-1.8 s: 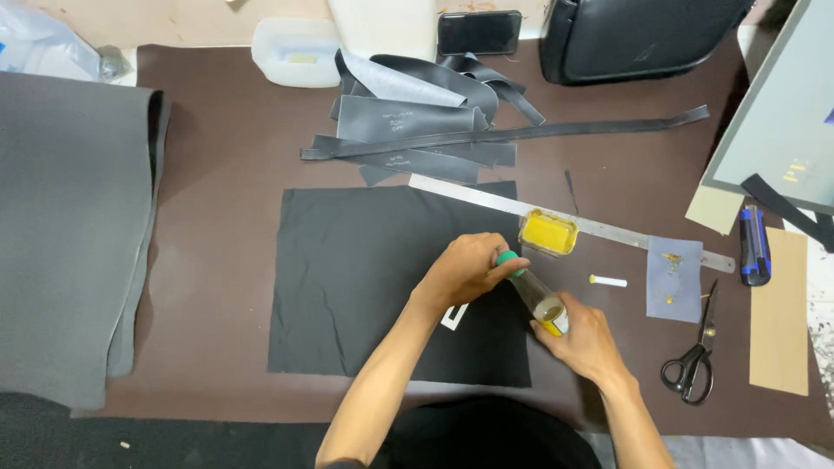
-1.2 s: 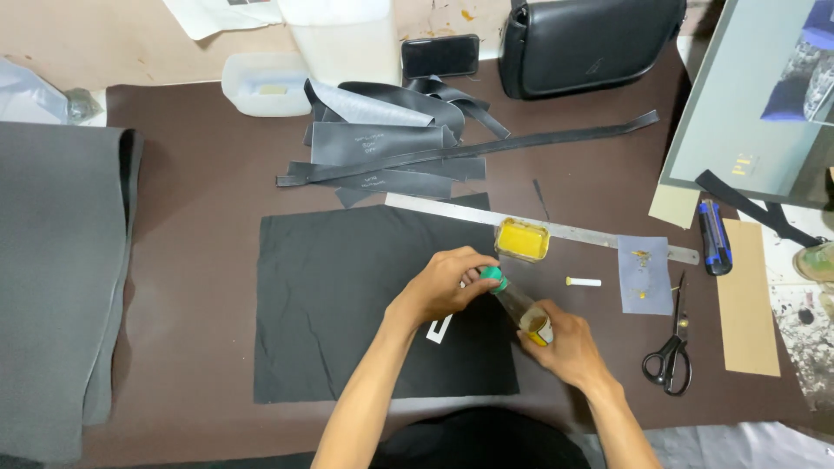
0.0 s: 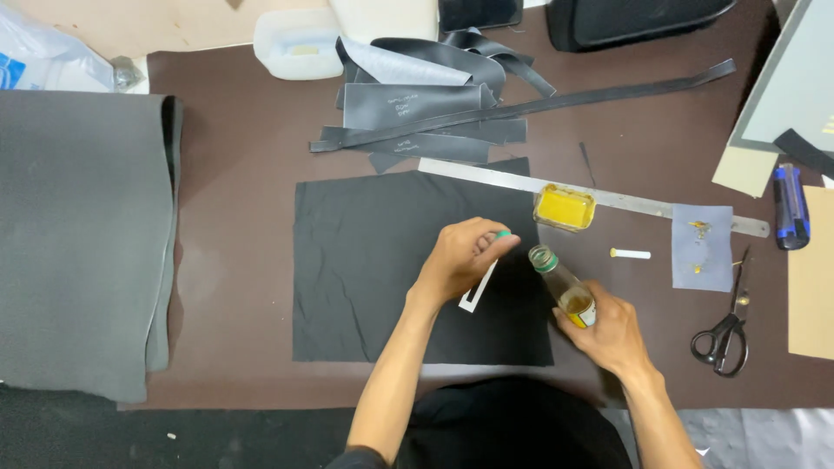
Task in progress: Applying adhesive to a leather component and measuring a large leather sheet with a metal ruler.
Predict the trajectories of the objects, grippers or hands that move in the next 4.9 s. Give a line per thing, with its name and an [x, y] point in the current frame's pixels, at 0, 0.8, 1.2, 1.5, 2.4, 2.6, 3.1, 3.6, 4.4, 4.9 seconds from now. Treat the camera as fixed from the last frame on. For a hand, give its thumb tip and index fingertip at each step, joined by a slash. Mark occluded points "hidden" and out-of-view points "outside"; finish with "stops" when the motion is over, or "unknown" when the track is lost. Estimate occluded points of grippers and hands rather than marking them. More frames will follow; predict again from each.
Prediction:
glass bottle of yellow glue: [568, 290] [649, 222] [636, 202] [625, 197] [632, 195] [631, 196] [634, 193] [641, 197] [628, 237] [634, 232]
green bottle cap: [503, 236] [495, 299] [497, 300] [495, 300] [499, 300] [498, 301] [500, 299] [499, 281] [576, 176] [580, 182]
left hand: [516, 238]/[510, 233] [501, 306]/[496, 290] [503, 307]/[498, 292] [501, 307]/[497, 292] [504, 310]/[496, 292] [504, 310]/[496, 292] [506, 310]/[498, 291] [504, 288]/[499, 270] [573, 185]/[587, 166] [577, 190]/[592, 172]
right hand: [557, 316]/[574, 294] [665, 244]/[675, 209] [671, 180]/[654, 190] [658, 175]/[652, 193] [655, 179]/[644, 177] [657, 180]/[646, 177] [659, 178]/[650, 173] [676, 193]/[666, 184] [609, 258]/[628, 225] [615, 255]/[635, 226]

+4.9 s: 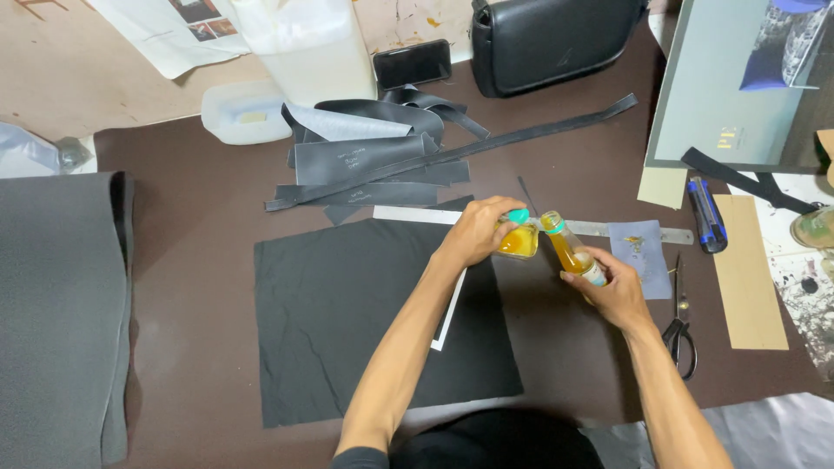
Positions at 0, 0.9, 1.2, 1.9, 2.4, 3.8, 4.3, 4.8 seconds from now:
glass bottle of yellow glue: [575, 255] [555, 269] [552, 278] [548, 300] [551, 340] [789, 307] hidden hidden
green bottle cap: [517, 216] [523, 228] [518, 225] [518, 233] [549, 274] hidden hidden hidden
left hand: [516, 224]/[526, 206] [521, 240]/[530, 218] [516, 235]/[521, 213] [516, 240]/[530, 221] [549, 282]/[564, 267] [528, 298]/[529, 257] [364, 322]/[364, 314] [356, 365]/[328, 353]
right hand: [561, 279]/[575, 249] [539, 289]/[550, 259] [538, 301]/[545, 259] [538, 306]/[532, 291] [534, 346]/[528, 327] [776, 294]/[791, 298] unknown

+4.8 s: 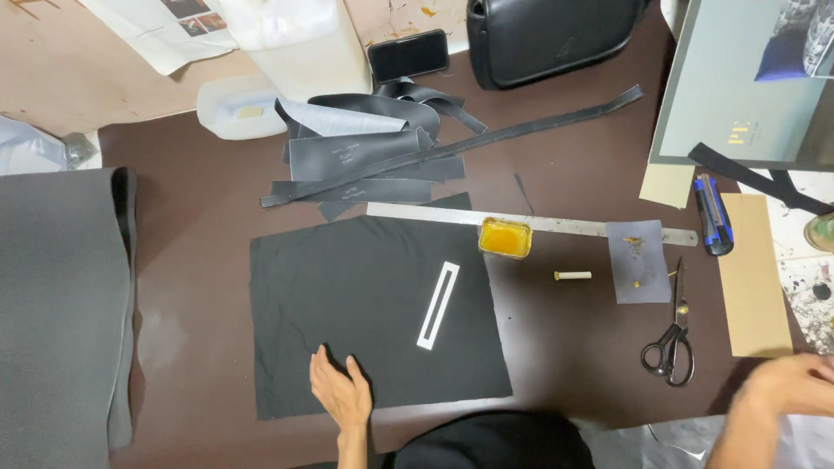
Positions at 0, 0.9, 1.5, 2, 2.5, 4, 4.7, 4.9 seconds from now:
white slotted rectangular template: [438, 306] [439, 316] [545, 315] [552, 307] stops
black leather flap bag: [554, 38] [554, 38] [554, 38] [554, 38] [554, 38] [556, 10] [416, 4] [242, 85]
left hand: [348, 360]/[321, 348] [380, 363]/[336, 349] [361, 354]/[300, 334] [325, 334]/[275, 314] [331, 284]/[285, 258] [359, 336]/[356, 328] [338, 260]/[340, 239] [303, 256]/[338, 226]

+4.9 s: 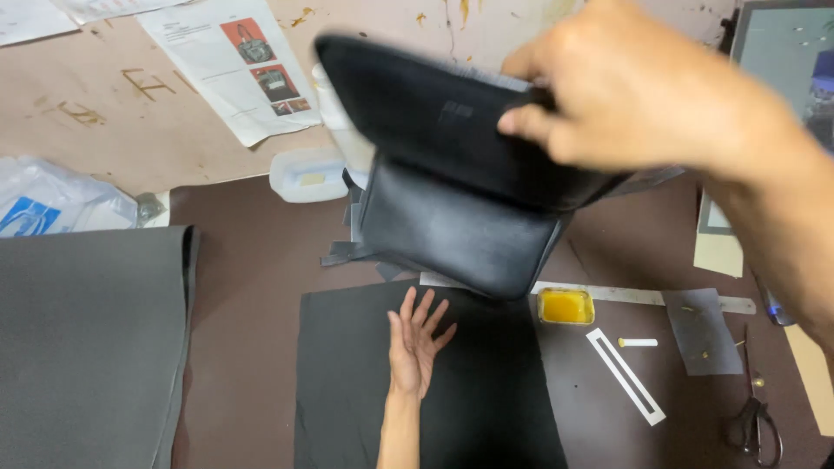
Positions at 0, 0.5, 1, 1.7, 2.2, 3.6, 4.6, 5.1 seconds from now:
black leather flap bag: [463, 176] [396, 371] [428, 373] [432, 378] [434, 377] [415, 363] [406, 365] [406, 363]
small tub of yellow glue: [566, 306] [566, 306] [566, 306] [566, 306] [581, 284] [631, 256] stops
long metal ruler: [593, 293] [593, 293] [593, 293] [593, 293] [593, 293] [597, 292] [571, 288] [548, 246]
left hand: [387, 315]/[412, 287] [325, 371]/[343, 350] [294, 445]/[279, 438] [378, 420]/[374, 410] [392, 424]/[392, 414] [369, 353]/[363, 324] [361, 351]/[359, 324] [366, 346]/[358, 325]
right hand: [513, 135]/[551, 131] [483, 446]/[464, 441] [548, 433]/[506, 418] [596, 352]/[629, 329] [579, 303]/[614, 268] [542, 306]/[540, 285] [591, 294]/[585, 287] [589, 260]/[577, 255]

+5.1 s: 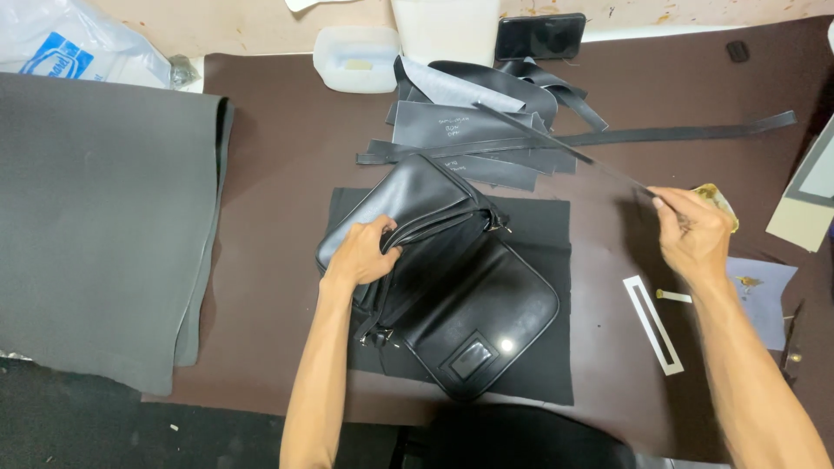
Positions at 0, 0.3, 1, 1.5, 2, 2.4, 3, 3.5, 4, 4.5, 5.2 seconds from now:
black leather flap bag: [437, 274] [437, 274] [437, 275] [439, 274] [437, 272] [438, 272] [433, 266] [430, 255] stops
long metal ruler: [620, 177] [632, 162] [565, 366] [506, 362] [500, 346] [495, 345] [489, 329] [491, 322] stops
left hand: [398, 249]/[392, 228] [400, 250]/[391, 228] [402, 250]/[395, 222] [405, 253]/[397, 225] [402, 251]/[399, 221] [404, 251]/[398, 219] [407, 258]/[400, 213] [407, 260]/[398, 212] [403, 250]/[400, 212] [398, 241]/[400, 205] [396, 238]/[398, 203]
right hand: [661, 201]/[650, 193] [672, 191]/[664, 183] [605, 394]/[605, 417] [540, 388]/[545, 421] [541, 376]/[545, 402] [537, 373]/[540, 398] [540, 366]/[546, 393] [538, 366]/[543, 390] [540, 367]/[545, 391] stops

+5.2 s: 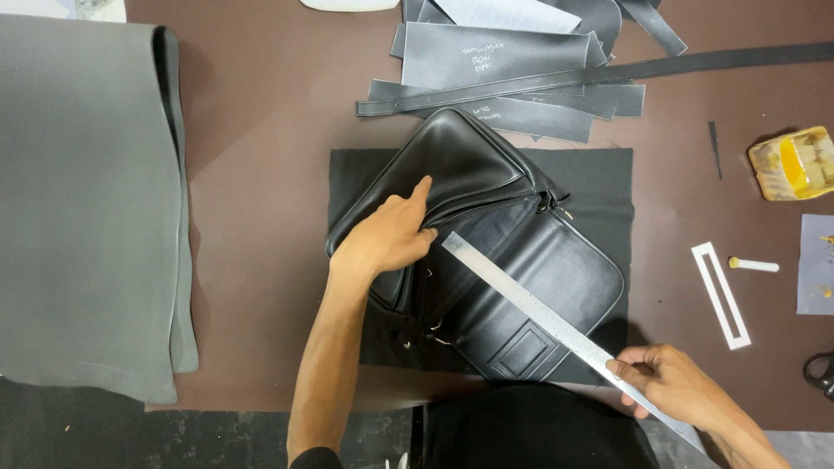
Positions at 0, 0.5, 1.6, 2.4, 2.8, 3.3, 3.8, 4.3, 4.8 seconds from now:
black leather flap bag: [474, 246] [474, 248] [474, 250] [475, 250] [474, 249] [474, 250] [482, 261] [500, 280] [489, 271]
long metal ruler: [573, 340] [575, 341] [571, 339] [571, 337] [571, 337] [571, 338] [573, 342] [683, 377] [700, 323]
left hand: [432, 230]/[426, 179] [433, 232]/[427, 181] [435, 235]/[428, 182] [436, 235]/[429, 182] [436, 235]/[428, 182] [436, 235]/[428, 182] [439, 240]/[432, 190] [458, 302]/[443, 244] [434, 324]/[436, 291]
right hand: [609, 364]/[616, 390] [611, 363]/[617, 390] [609, 362]/[617, 389] [608, 361]/[616, 388] [607, 361]/[616, 389] [609, 362]/[617, 389] [606, 363]/[620, 394] [735, 419]/[724, 440] [690, 332]/[686, 347]

